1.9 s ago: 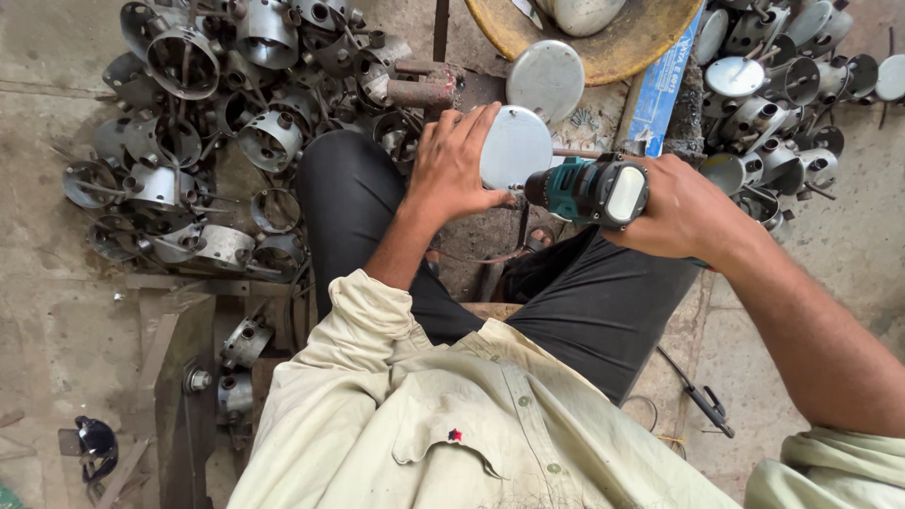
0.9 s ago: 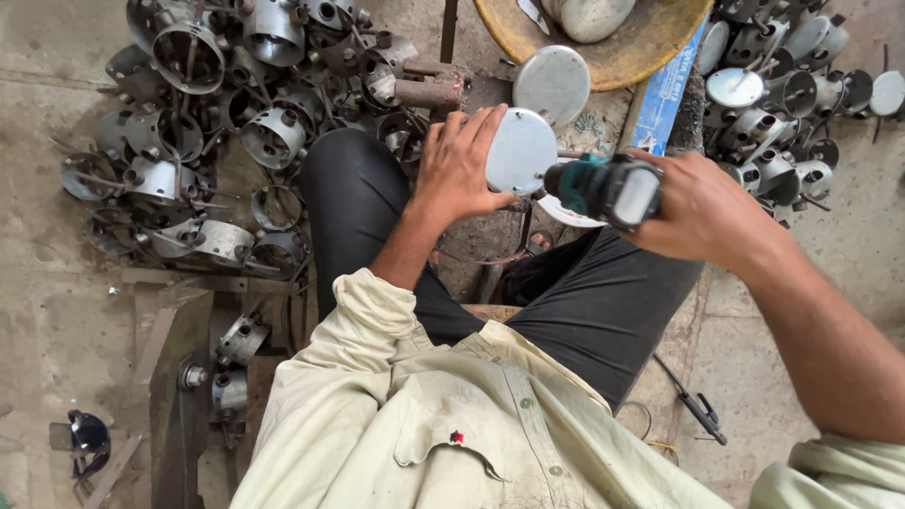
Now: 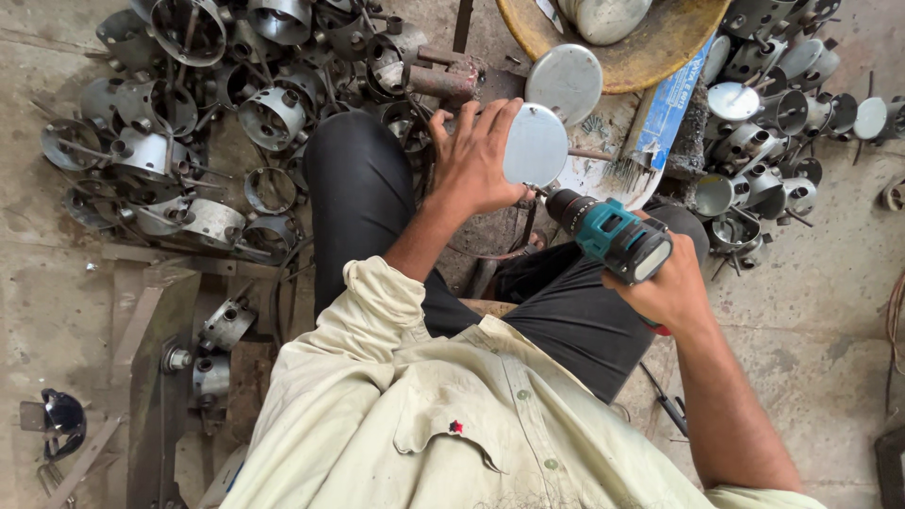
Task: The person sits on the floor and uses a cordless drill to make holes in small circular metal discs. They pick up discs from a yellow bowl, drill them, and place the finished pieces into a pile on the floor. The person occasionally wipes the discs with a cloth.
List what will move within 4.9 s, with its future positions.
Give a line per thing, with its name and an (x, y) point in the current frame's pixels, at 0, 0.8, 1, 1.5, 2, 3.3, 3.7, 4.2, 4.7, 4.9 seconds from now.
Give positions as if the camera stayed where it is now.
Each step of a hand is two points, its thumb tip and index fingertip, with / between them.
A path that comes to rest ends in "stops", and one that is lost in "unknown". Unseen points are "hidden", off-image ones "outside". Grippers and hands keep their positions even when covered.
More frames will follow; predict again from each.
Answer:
teal cordless drill: (611, 235) (600, 233) (600, 231) (601, 210) (592, 212) (590, 170) (636, 189) (599, 182) (566, 174) (559, 179)
metal cylinder with disc lid: (532, 146) (532, 144) (533, 144) (532, 139) (532, 138) (509, 131) (506, 123) (502, 118) stops
left hand: (524, 202)/(514, 101) (524, 199)/(511, 100) (524, 198)/(512, 98) (520, 193)/(511, 96) (518, 194)/(510, 90) (490, 172)/(477, 109) (455, 144)/(475, 76) (518, 170)/(494, 69) (515, 160)/(504, 71) (507, 164)/(508, 68)
right hand: (605, 278)/(612, 228) (607, 267)/(609, 217) (605, 266)/(608, 214) (624, 248)/(618, 181) (648, 248)/(610, 170) (553, 195)/(561, 179) (595, 205)/(611, 172) (562, 198)/(577, 168) (530, 188)/(538, 178) (526, 193)/(539, 181)

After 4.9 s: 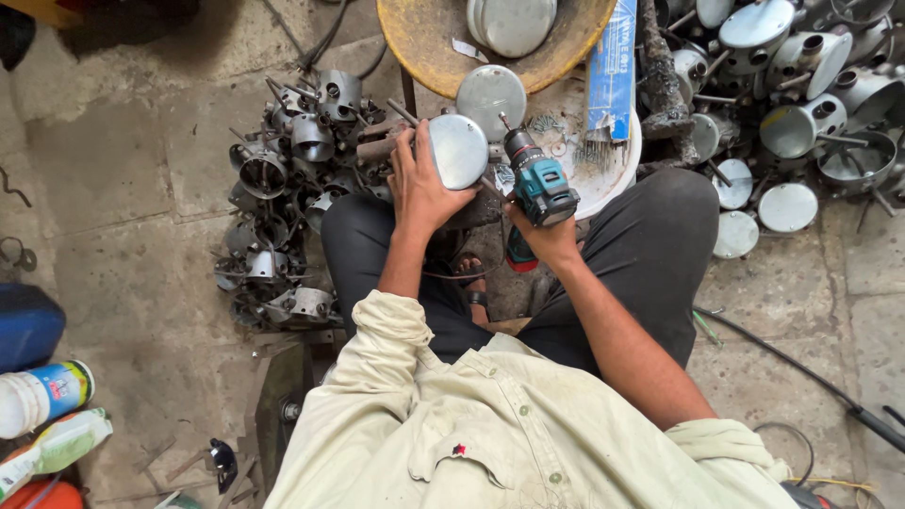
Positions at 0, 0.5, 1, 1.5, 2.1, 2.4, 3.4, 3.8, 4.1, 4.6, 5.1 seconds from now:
teal cordless drill: (540, 184) (534, 185) (541, 177) (548, 174) (556, 168) (556, 175) (532, 146) (535, 151) (537, 154) (545, 166) (539, 166)
left hand: (474, 190)/(423, 121) (465, 191)/(423, 114) (472, 181)/(422, 114) (474, 180)/(422, 117) (441, 140)/(425, 134) (448, 136)/(411, 107) (466, 196)/(412, 130) (459, 197)/(420, 118) (461, 197)/(424, 124) (446, 200)/(384, 132) (447, 200)/(405, 150)
right hand: (509, 207)/(522, 192) (503, 206)/(521, 184) (509, 199)/(513, 187) (512, 196)/(517, 185) (521, 193)/(528, 176) (524, 212)/(526, 184) (493, 182)/(503, 150) (496, 184)/(502, 165) (499, 186)/(508, 168) (503, 196)/(509, 172) (494, 195)/(504, 169)

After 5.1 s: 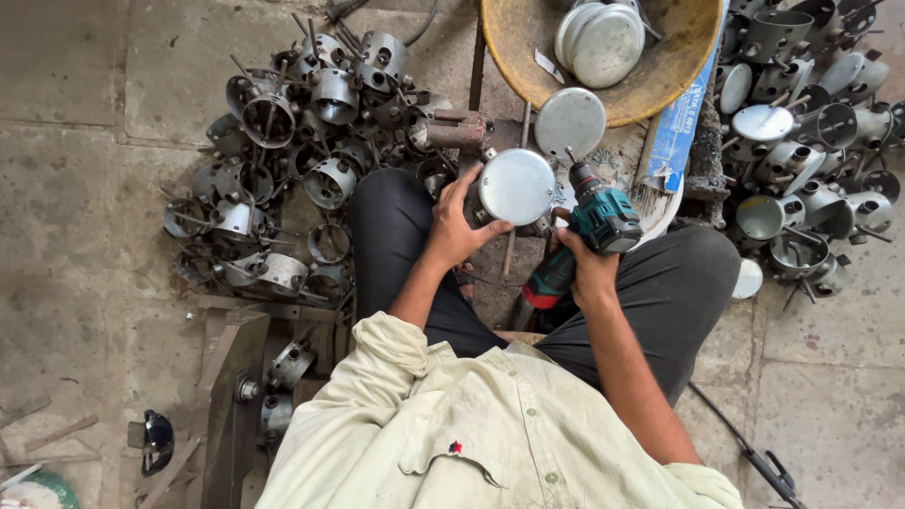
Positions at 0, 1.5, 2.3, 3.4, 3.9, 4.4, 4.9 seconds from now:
teal cordless drill: (604, 218) (616, 399) (616, 399) (616, 399) (616, 399) (613, 395) (643, 289)
metal cylinder with disc lid: (516, 188) (527, 176) (519, 171) (517, 172) (520, 166) stops
left hand: (512, 226)/(477, 164) (510, 217)/(482, 152) (504, 212)/(483, 164) (533, 225)/(494, 140) (526, 212)/(516, 142) stops
right hand: (561, 235)/(569, 211) (569, 198)/(566, 171) (521, 223)/(543, 141) (527, 219)/(542, 144) (570, 293)/(585, 222) (633, 434)/(629, 351) (601, 312)/(619, 281)

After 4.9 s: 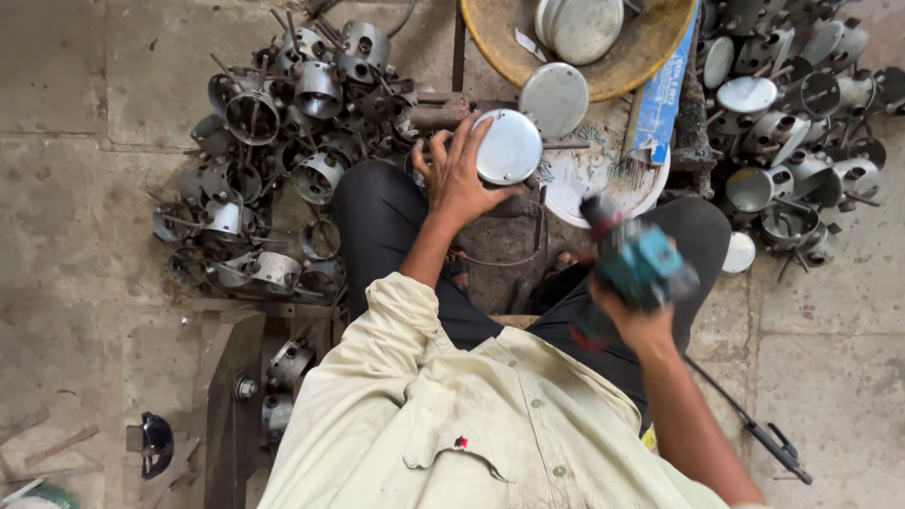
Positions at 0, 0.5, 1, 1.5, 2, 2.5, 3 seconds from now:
teal cordless drill: (636, 262) (569, 130) (563, 125) (566, 122) (554, 129) stops
left hand: (520, 193)/(490, 119) (515, 186)/(474, 113) (516, 190)/(473, 117) (514, 192)/(469, 115) (513, 184)/(473, 124) (518, 190)/(472, 117) (512, 184)/(468, 124)
right hand: (596, 288)/(611, 255) (529, 167)/(574, 122) (529, 170)/(566, 109) (540, 165)/(550, 133) (525, 176)/(563, 114) (533, 165)/(556, 119) (529, 169)/(564, 111)

